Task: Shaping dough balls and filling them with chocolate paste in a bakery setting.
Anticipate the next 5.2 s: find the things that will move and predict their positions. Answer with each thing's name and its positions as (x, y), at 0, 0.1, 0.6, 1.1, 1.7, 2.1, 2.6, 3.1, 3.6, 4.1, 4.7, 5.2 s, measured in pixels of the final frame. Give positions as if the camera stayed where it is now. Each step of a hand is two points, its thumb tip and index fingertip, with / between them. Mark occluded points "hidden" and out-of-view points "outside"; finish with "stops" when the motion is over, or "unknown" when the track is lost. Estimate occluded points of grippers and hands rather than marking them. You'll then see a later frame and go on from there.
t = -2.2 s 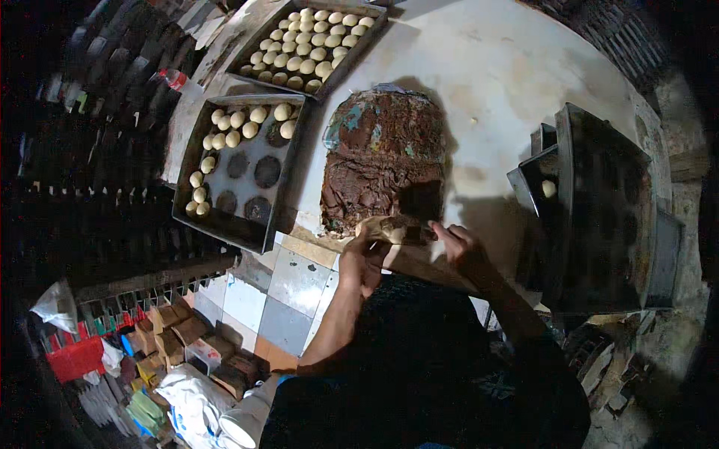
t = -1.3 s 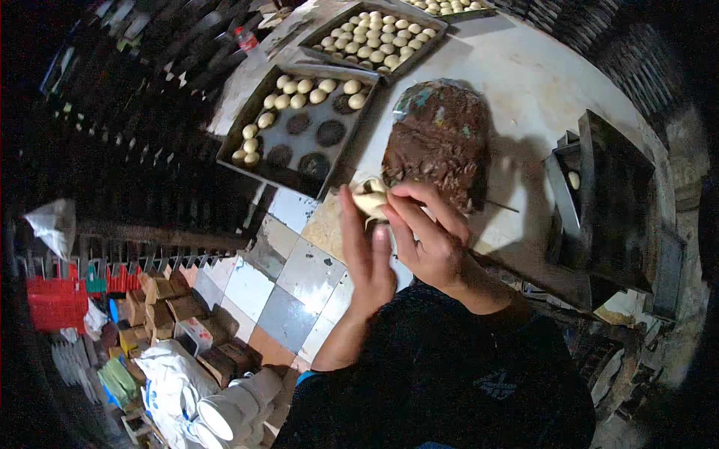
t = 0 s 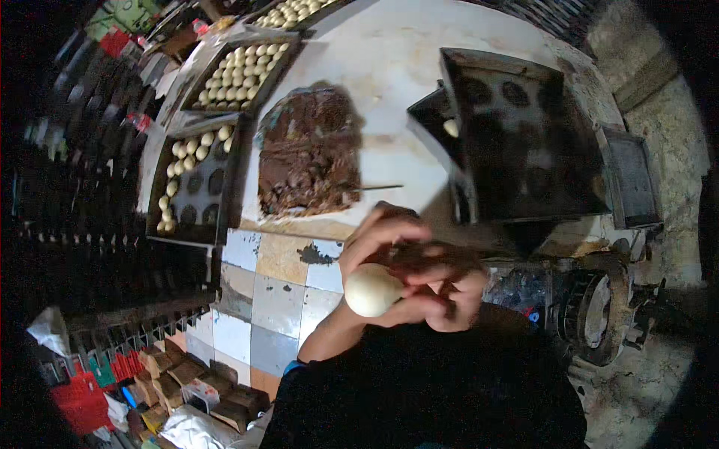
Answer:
dough ball: (371, 290) (404, 254) (494, 161) (485, 125) stops
dough ball: (201, 153) (201, 153) (201, 153) (201, 153) (262, 168) (345, 193) (297, 246) (284, 281) (272, 235) (314, 202) (244, 242) (203, 355)
thin metal spatula: (380, 187) (380, 187) (380, 187) (380, 187) (380, 187) (380, 187) (380, 187) (355, 192) (355, 176) (340, 203) hidden hidden
left hand: (443, 307)/(409, 243) (458, 241)/(434, 228) (476, 220)/(471, 191) (256, 205)/(249, 201) (229, 148)/(217, 147) (351, 199)/(321, 156) (284, 264)/(286, 242) (252, 283)/(274, 281) (251, 236)/(259, 222) (292, 200)/(304, 198) (254, 261)/(228, 240) (231, 354)/(208, 343)
right hand: (404, 293)/(400, 274) (441, 260)/(434, 240) (494, 159)/(489, 147) (481, 138)/(481, 111) (400, 197)/(401, 184) (349, 214)/(347, 174) (278, 239)/(287, 232) (360, 203)/(357, 192) (377, 194)/(362, 177) (357, 215)/(348, 206) (239, 261)/(243, 241) (217, 367)/(206, 351)

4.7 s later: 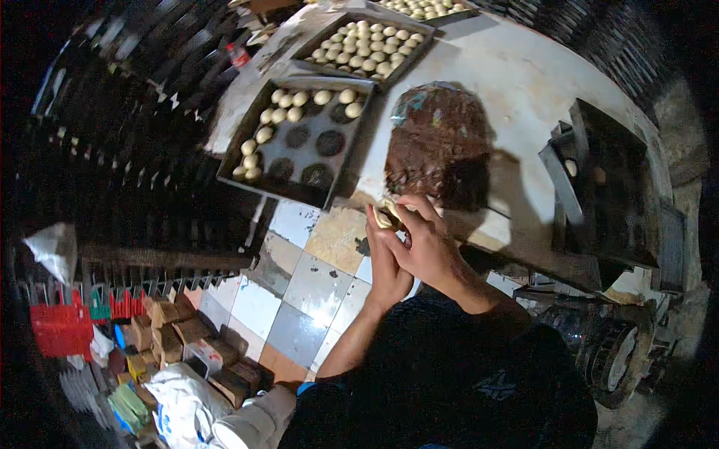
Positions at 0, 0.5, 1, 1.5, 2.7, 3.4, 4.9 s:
dough ball: (386, 214) (318, 343) (498, 335) (580, 269) hidden (602, 218) (602, 218)
dough ball: (253, 173) (253, 173) (253, 173) (253, 173) (255, 176) (511, 198) (386, 194)
thin metal spatula: hidden hidden (499, 211) (499, 211) hidden hidden (474, 186)
left hand: (401, 238)/(374, 207) (360, 340)/(340, 324) (470, 348)/(486, 326) (599, 263)/(592, 257) (253, 179)/(239, 176) (506, 227)/(475, 173) (375, 203)/(372, 190)
right hand: (387, 234)/(398, 213) (346, 356)/(341, 334) (497, 342)/(507, 319) (604, 281)/(607, 270) (579, 194)/(582, 169) (495, 233)/(506, 195) (488, 210)/(481, 191)

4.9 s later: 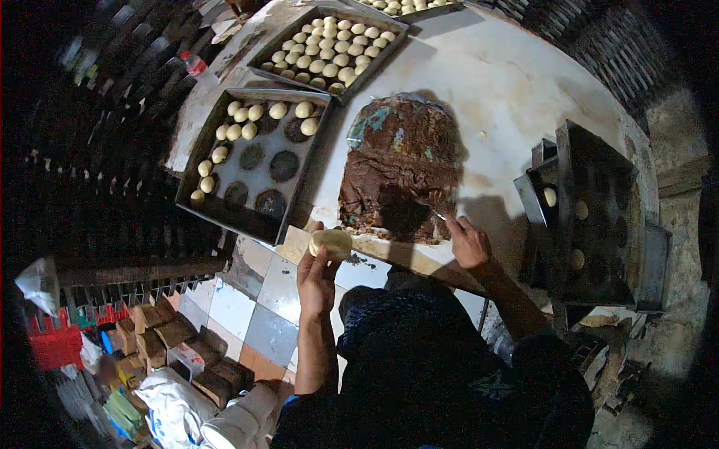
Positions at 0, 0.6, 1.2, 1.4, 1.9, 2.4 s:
dough ball: (331, 244) (409, 223) (326, 288) (251, 382) (244, 419) (406, 410)
thin metal spatula: (438, 213) (427, 235) (460, 247) stops
left hand: (322, 247)/(322, 228) (383, 223)/(398, 224) (360, 286)/(322, 250) (288, 355)/(275, 305) (295, 389)/(266, 375) (414, 361)/(404, 345)
right hand: (453, 236)/(446, 216) (440, 252)/(437, 234) (341, 287)/(346, 265) (294, 353)/(287, 346) (284, 414)/(278, 408) (410, 390)/(415, 370)

